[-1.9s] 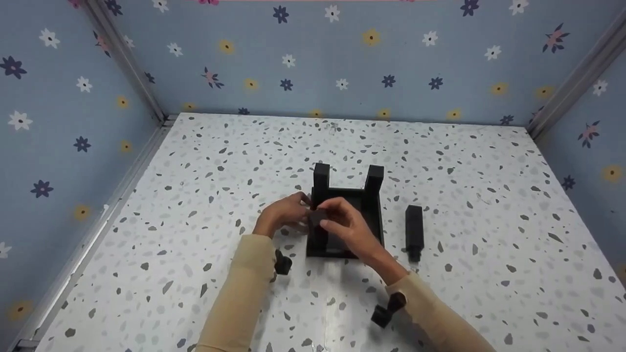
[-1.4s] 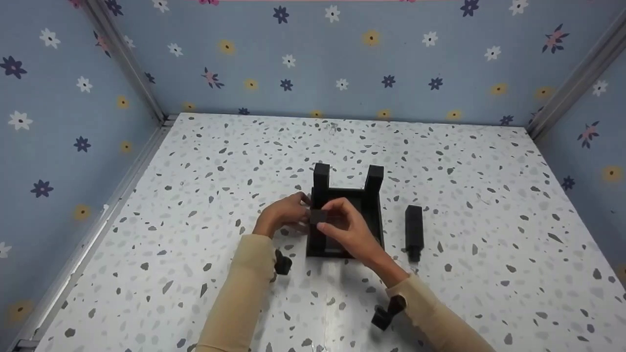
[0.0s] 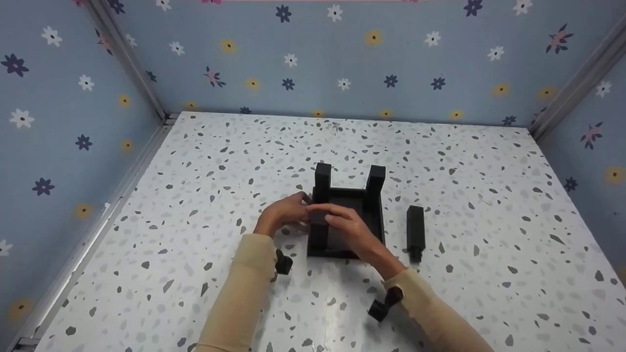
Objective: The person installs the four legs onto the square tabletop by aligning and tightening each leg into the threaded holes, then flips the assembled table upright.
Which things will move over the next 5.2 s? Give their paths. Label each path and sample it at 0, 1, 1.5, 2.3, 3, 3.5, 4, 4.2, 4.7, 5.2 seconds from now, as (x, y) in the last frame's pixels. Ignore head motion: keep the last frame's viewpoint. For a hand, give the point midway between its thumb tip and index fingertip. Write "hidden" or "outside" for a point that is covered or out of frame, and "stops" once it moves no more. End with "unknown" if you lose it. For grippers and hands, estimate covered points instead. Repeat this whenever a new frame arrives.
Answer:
right hand: (310, 208) (312, 214) (312, 216) (316, 213) (362, 199) (397, 197) (414, 201) (418, 203) (412, 207) (413, 209)

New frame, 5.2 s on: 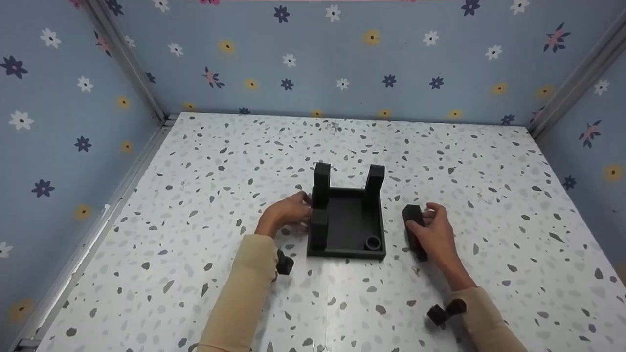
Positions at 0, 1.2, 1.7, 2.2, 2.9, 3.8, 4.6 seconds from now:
black square table leg: (415, 231) (412, 222) (406, 218) (392, 217) (380, 221) (378, 228) (379, 228)
right hand: (413, 208) (410, 197) (405, 194) (395, 199) (380, 208) (379, 220) (380, 203)

